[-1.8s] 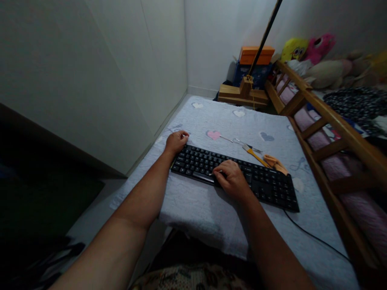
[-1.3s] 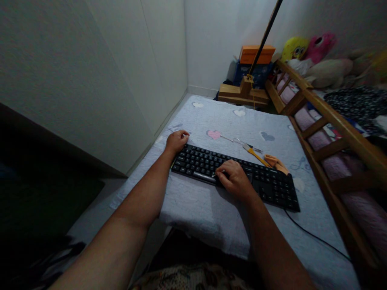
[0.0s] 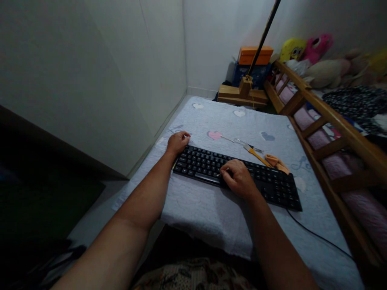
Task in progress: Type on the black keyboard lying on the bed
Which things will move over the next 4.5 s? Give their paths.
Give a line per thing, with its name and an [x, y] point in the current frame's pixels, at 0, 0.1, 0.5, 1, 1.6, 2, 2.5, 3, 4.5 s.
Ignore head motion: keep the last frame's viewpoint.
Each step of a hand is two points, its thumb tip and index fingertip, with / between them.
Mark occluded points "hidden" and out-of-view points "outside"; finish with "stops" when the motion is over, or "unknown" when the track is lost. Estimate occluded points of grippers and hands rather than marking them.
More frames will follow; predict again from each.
right hand: [223, 171]/[222, 176] [223, 171]/[222, 174] [223, 169]/[221, 173] [220, 169]/[218, 173] [217, 171]/[214, 175] [218, 170]/[215, 174] [216, 169]/[213, 172] [212, 170]/[209, 173] [212, 169]/[209, 173]

